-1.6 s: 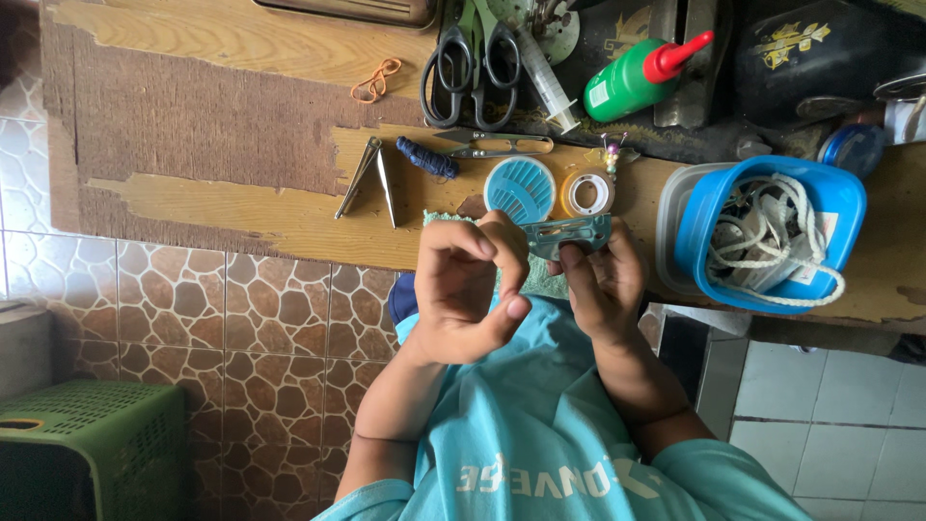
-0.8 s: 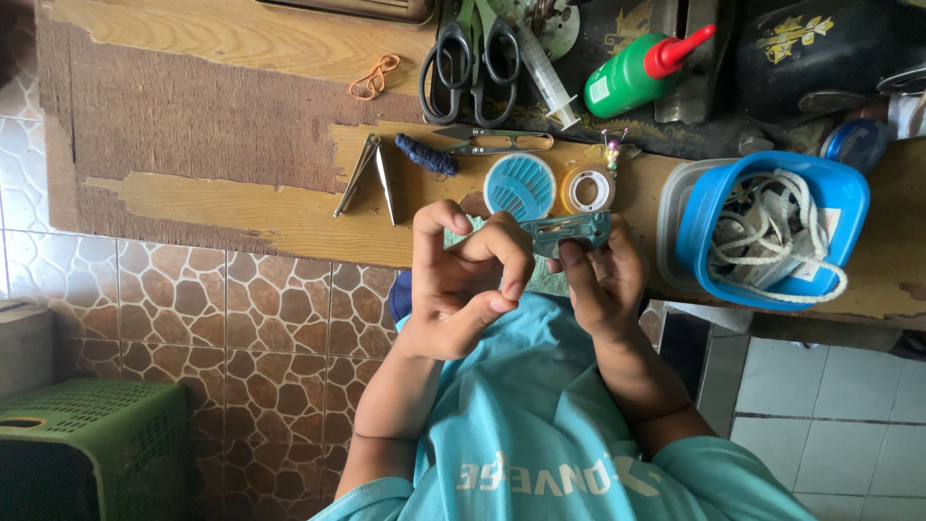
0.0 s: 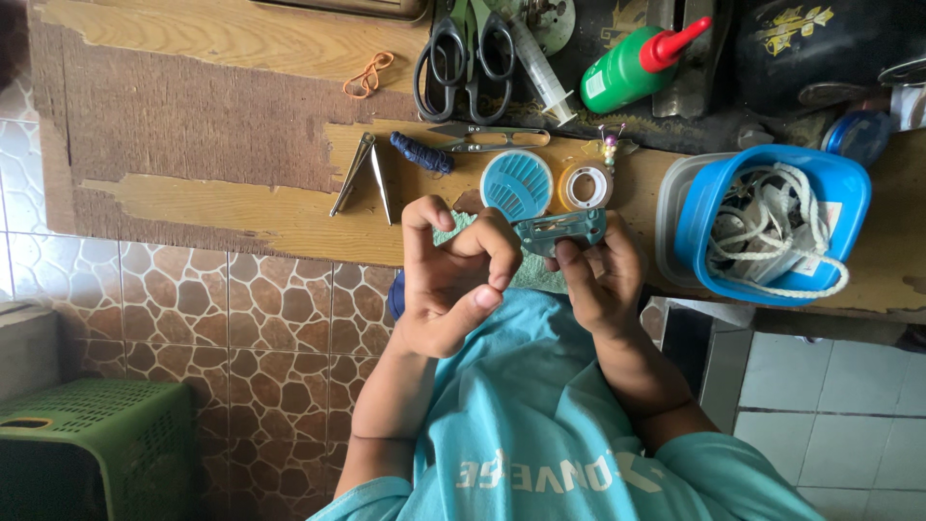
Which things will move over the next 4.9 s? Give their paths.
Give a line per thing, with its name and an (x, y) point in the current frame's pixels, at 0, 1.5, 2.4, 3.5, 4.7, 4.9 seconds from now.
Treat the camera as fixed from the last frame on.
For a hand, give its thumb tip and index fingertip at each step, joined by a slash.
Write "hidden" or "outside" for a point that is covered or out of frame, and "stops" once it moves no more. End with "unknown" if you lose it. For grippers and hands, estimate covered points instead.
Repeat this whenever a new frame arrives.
semicircular metal needle plate: (560, 232) (563, 255) (560, 256) (554, 243) stops
left hand: (500, 294)/(454, 222) (504, 265)/(449, 178) (502, 266)/(459, 174) (485, 258)/(454, 176) (539, 246)/(505, 245) (532, 248)/(507, 248)
right hand: (564, 247)/(569, 238) (566, 267)/(570, 262) (562, 270)/(567, 264) (559, 258)/(562, 254) (549, 261)/(552, 252) (555, 265)/(557, 253)

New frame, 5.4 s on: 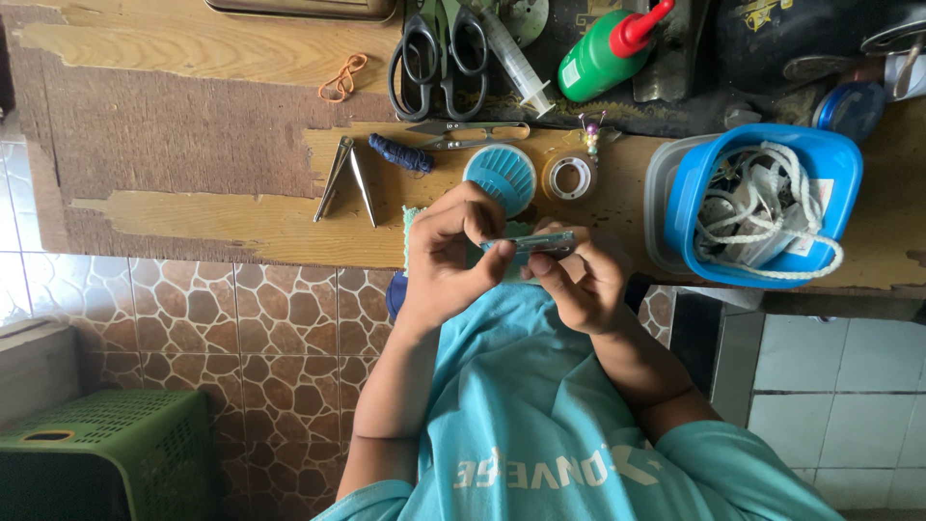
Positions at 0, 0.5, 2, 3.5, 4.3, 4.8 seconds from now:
left hand: (512, 246)/(474, 247) (520, 242)/(473, 248) (475, 244)/(445, 160) (497, 241)/(462, 167) (490, 249)/(454, 170) (485, 255)/(454, 174)
right hand: (539, 258)/(535, 248) (537, 259)/(533, 247) (550, 249)/(554, 241) stops

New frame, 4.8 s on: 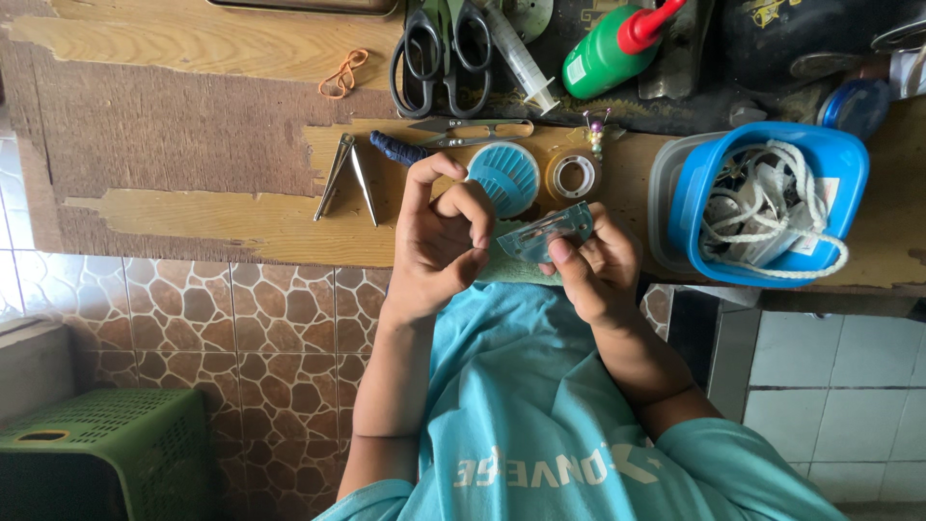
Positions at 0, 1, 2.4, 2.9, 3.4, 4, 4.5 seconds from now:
left hand: (488, 253)/(458, 171) (485, 257)/(456, 171) (491, 258)/(458, 172) (494, 252)/(463, 177) (486, 274)/(448, 193) (469, 327)/(437, 229) (459, 320)/(431, 235)

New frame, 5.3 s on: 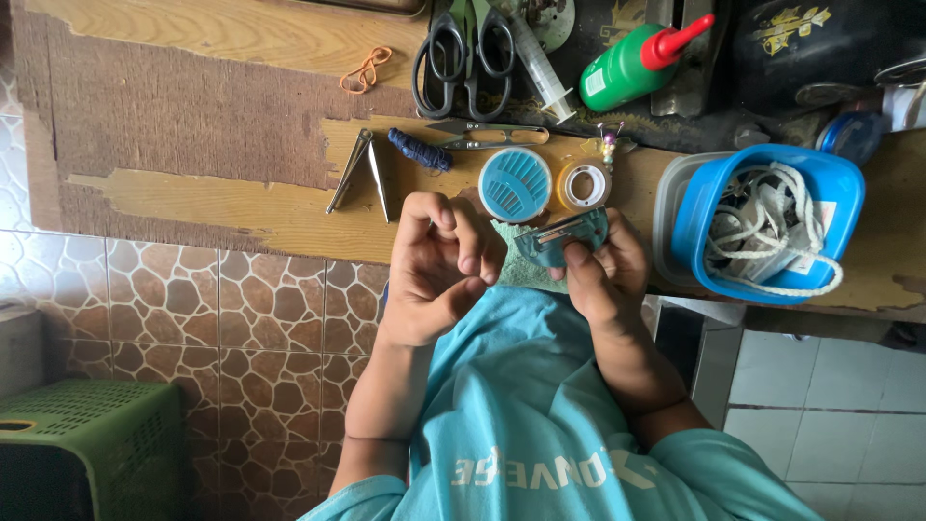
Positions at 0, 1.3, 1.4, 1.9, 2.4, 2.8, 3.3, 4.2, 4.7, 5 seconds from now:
left hand: (486, 283)/(447, 225) (485, 291)/(443, 217) (487, 288)/(446, 217) (469, 269)/(431, 196) (479, 244)/(431, 189) (502, 237)/(478, 192) (541, 237)/(523, 234) (541, 246)/(534, 222) (529, 236)/(529, 215) (538, 240)/(546, 200)
right hand: (575, 248)/(575, 236) (575, 253)/(574, 237) (575, 254)/(574, 239) (576, 254)/(577, 244) (584, 246)/(588, 234) (585, 246)/(588, 226) (563, 265)/(569, 230) (581, 251)/(563, 236) (582, 255)/(567, 249) (597, 247)/(582, 247)

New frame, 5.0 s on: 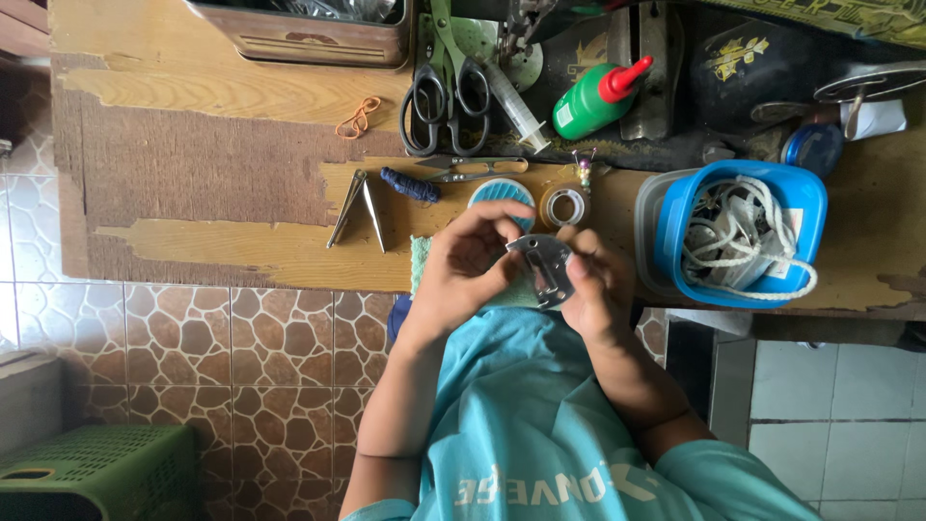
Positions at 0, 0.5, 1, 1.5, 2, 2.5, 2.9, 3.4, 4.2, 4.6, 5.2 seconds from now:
semicircular metal needle plate: (544, 268) (554, 226) (492, 222) (497, 219) (499, 222) (504, 224) (489, 232) stops
silver nail clipper: (356, 204) (356, 204) (356, 204) (356, 204) (356, 204) (356, 204) (356, 204) (377, 211) (479, 259) (512, 274) (555, 283)
left hand: (521, 260)/(525, 224) (447, 243)/(435, 233) (485, 233)/(471, 218) (472, 227)/(459, 216) (490, 231)/(477, 226) (490, 235)/(480, 227) (478, 246)/(465, 236) (400, 228)/(341, 205) (482, 288)/(470, 241) (511, 302)/(472, 243) (485, 336)/(432, 293)
right hand: (577, 265)/(564, 265) (581, 228)/(582, 223) (502, 208)/(517, 201) (501, 207)/(517, 190) (500, 204)/(517, 192) (501, 205)/(518, 193) (490, 257)/(502, 246) (458, 314)/(458, 311) (492, 329)/(501, 248) (514, 314)/(528, 242) (545, 316)/(563, 248)

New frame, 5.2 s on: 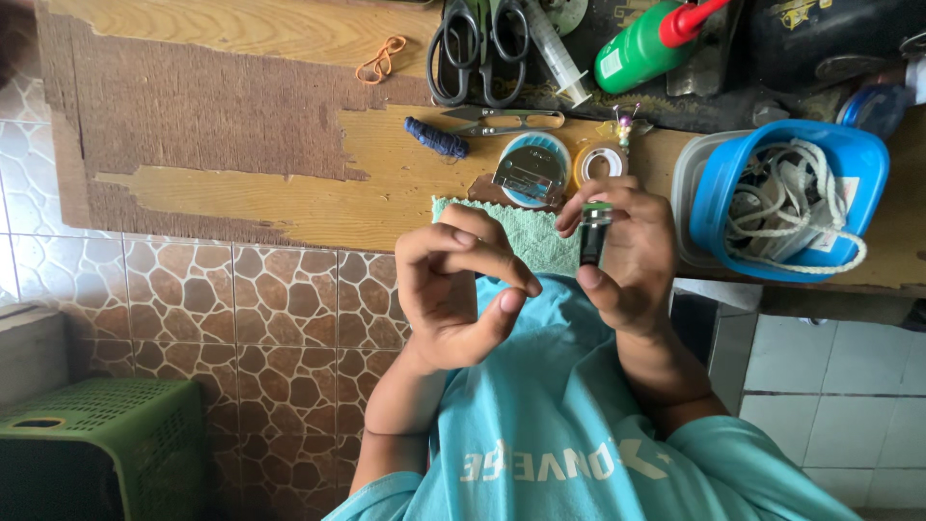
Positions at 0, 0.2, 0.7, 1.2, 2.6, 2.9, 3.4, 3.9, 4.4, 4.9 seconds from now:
silver nail clipper: (592, 237) (571, 236) (568, 239) (592, 273) (574, 315) (593, 296) (590, 302) (577, 322) stops
left hand: (520, 289)/(467, 239) (518, 289)/(466, 240) (523, 301)/(459, 240) (508, 302)/(446, 240) (504, 301)/(446, 236) (484, 284)/(425, 216) (504, 304)/(444, 233) (517, 296)/(451, 235) (529, 287)/(457, 246) (538, 287)/(466, 249)
right hand: (581, 271)/(604, 198) (592, 271)/(608, 202) (580, 275)/(609, 207) (600, 308)/(647, 243) (576, 353)/(637, 291) (596, 331)/(654, 269) (602, 343)/(654, 275) (564, 356)/(635, 303) (560, 353)/(638, 321) (561, 351)/(636, 324)

